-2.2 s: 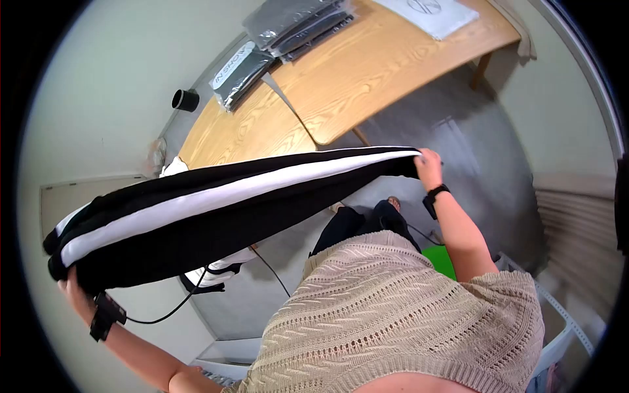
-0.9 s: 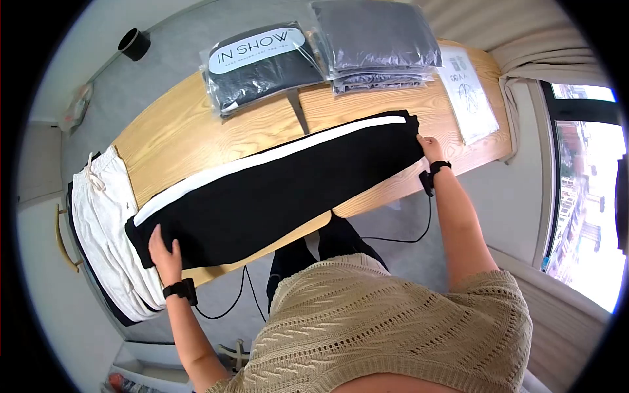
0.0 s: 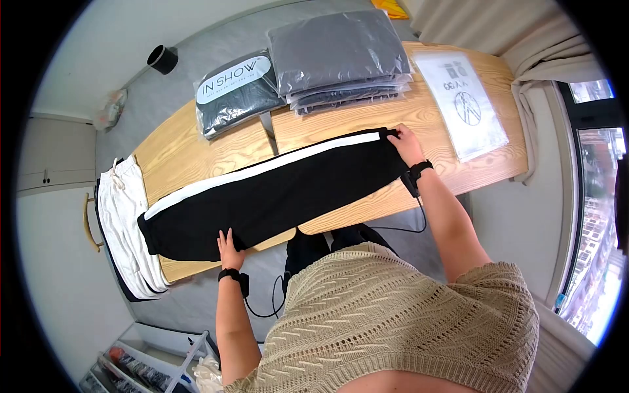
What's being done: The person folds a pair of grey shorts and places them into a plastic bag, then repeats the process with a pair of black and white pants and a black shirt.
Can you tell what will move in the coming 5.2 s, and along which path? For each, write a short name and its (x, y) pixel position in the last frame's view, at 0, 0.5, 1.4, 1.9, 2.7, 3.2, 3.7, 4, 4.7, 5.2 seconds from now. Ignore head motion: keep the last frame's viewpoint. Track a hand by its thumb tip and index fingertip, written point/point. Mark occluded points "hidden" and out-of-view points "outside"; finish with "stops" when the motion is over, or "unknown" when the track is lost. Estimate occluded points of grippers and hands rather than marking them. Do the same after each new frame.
black pants with white stripe: (273, 195) (273, 194) (286, 197) (267, 200) (268, 198) (273, 199) stops
left hand: (240, 250)/(229, 225) (242, 249)/(229, 224) (236, 231)/(228, 215) (200, 213)/(189, 198) (261, 244)/(248, 233) (247, 237)/(243, 229) (251, 255)/(251, 250) (248, 249)/(249, 233) (239, 248)/(241, 231) (215, 245)/(215, 234)
right hand: (388, 135)/(395, 131) (386, 139)/(401, 143) (406, 137)/(412, 127) (299, 160)/(311, 139) (275, 221)/(274, 215) (270, 216)/(275, 214) (280, 235)/(269, 223) (280, 238)/(270, 223) (291, 233)/(282, 222) (324, 215)/(319, 208)

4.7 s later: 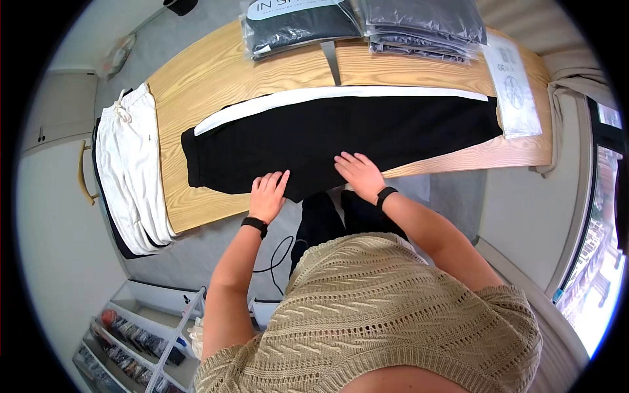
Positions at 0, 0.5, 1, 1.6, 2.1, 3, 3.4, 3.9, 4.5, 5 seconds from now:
black pants with white stripe: (339, 133) (333, 134) (328, 129) (313, 133) (327, 130) (380, 122) (390, 122) (380, 125) (373, 124) (364, 125)
left hand: (280, 190)/(287, 168) (245, 186)/(248, 172) (240, 161)/(233, 166) (219, 170)/(217, 171) (290, 169)/(296, 152) (319, 158)/(304, 132) stops
right hand: (348, 175)/(340, 161) (388, 160)/(383, 152) (385, 137)/(391, 138) (387, 135)/(394, 138) (387, 134)/(395, 138) (488, 116)/(499, 121) (497, 112)/(496, 110) (493, 119)/(490, 127) (495, 119)/(489, 130) (492, 115)/(486, 117)

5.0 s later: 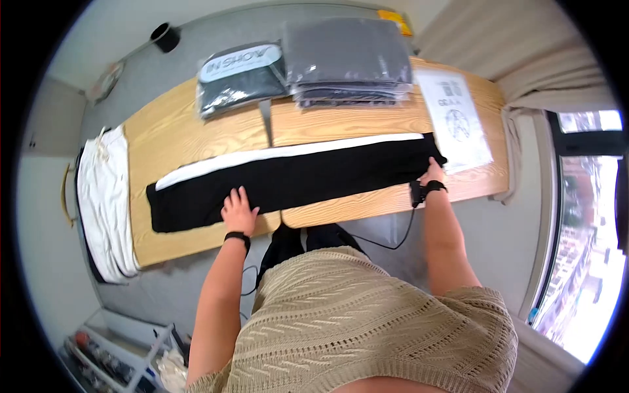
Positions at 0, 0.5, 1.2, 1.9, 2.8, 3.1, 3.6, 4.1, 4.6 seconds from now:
black pants with white stripe: (295, 177) (266, 181) (256, 184) (261, 182) (264, 183) (265, 182) (266, 181) (271, 176) (245, 181)
right hand: (431, 152)/(425, 155) (356, 146)/(368, 138) (303, 195)/(293, 176) (350, 137)/(357, 131) (370, 193)/(362, 170) (368, 190)/(368, 165) (365, 173)/(370, 165) (354, 165)/(343, 164) (299, 188)/(300, 170)

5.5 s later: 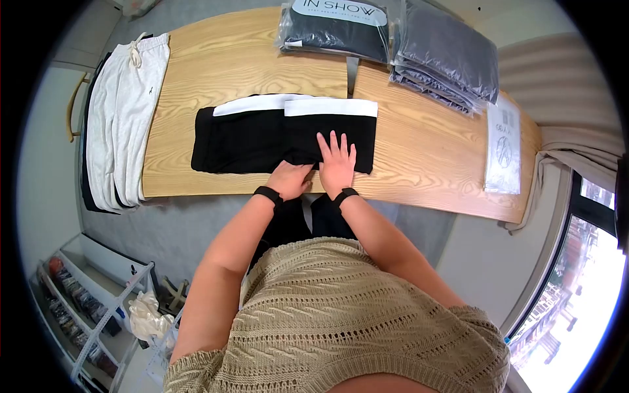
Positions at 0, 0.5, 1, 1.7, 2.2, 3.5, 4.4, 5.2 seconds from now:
black pants with white stripe: (285, 134) (287, 133) (283, 134) (280, 135) (326, 128) (336, 127) (340, 127) (343, 140)
left hand: (310, 179)/(311, 164) (286, 129)/(289, 127) (265, 132)/(260, 117) (201, 133)/(204, 136) (369, 132)/(354, 134) (298, 164)/(313, 139) (308, 163)/(327, 135) (330, 159)/(355, 125)

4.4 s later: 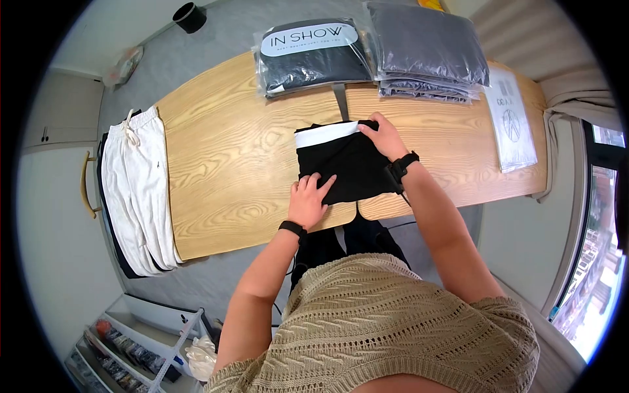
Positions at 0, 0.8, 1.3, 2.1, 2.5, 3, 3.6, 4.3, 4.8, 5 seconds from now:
black pants with white stripe: (344, 162) (351, 173) (358, 170) (362, 170) (362, 169) (362, 170) hidden hidden (361, 169) (362, 170)
clear plastic bag with logo: (509, 120) (509, 120) (509, 120) (509, 120) (510, 118) (510, 119) (511, 120) (511, 118) (512, 119) (535, 117)
left hand: (324, 202)/(334, 173) (343, 196)/(357, 158) (352, 198)/(364, 155) (351, 196)/(358, 155) stops
right hand: (356, 126)/(366, 120) (375, 157)/(396, 144) (376, 182)/(376, 158) (496, 141)/(501, 144) (503, 138)/(503, 140) (508, 135)/(507, 137) (499, 139)/(503, 137) (496, 131)/(500, 132) (514, 124)/(512, 127) (532, 122)/(531, 122)

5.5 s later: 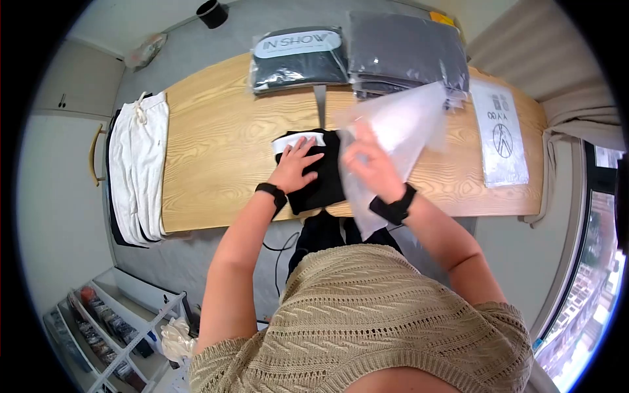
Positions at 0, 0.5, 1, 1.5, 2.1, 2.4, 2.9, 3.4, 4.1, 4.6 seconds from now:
black pants with white stripe: (314, 170) (313, 168) (325, 168) (330, 169) (342, 169) (264, 178) (242, 190) (232, 192) (246, 178) (262, 172)
clear plastic bag with logo: (388, 152) (305, 179) (231, 158) (217, 157) (212, 159) (212, 159) (212, 159) (212, 159) (212, 159) (212, 167)
left hand: (311, 174)/(316, 147) (261, 171)/(264, 159) (187, 170)/(193, 168) (229, 178)/(225, 170) (310, 191)/(299, 169) (246, 205)/(230, 195) (228, 213)/(223, 210) (235, 207)/(208, 198) (273, 212)/(249, 189) (239, 221)/(233, 214)
right hand: (347, 158)/(349, 158) (257, 210)/(258, 207) (343, 153)/(359, 136) (347, 164)/(356, 159) (360, 167)/(363, 148) (273, 167)/(278, 146) (245, 171)/(252, 162) (242, 190)/(221, 166) (247, 188)/(257, 171) (259, 181)/(262, 169)

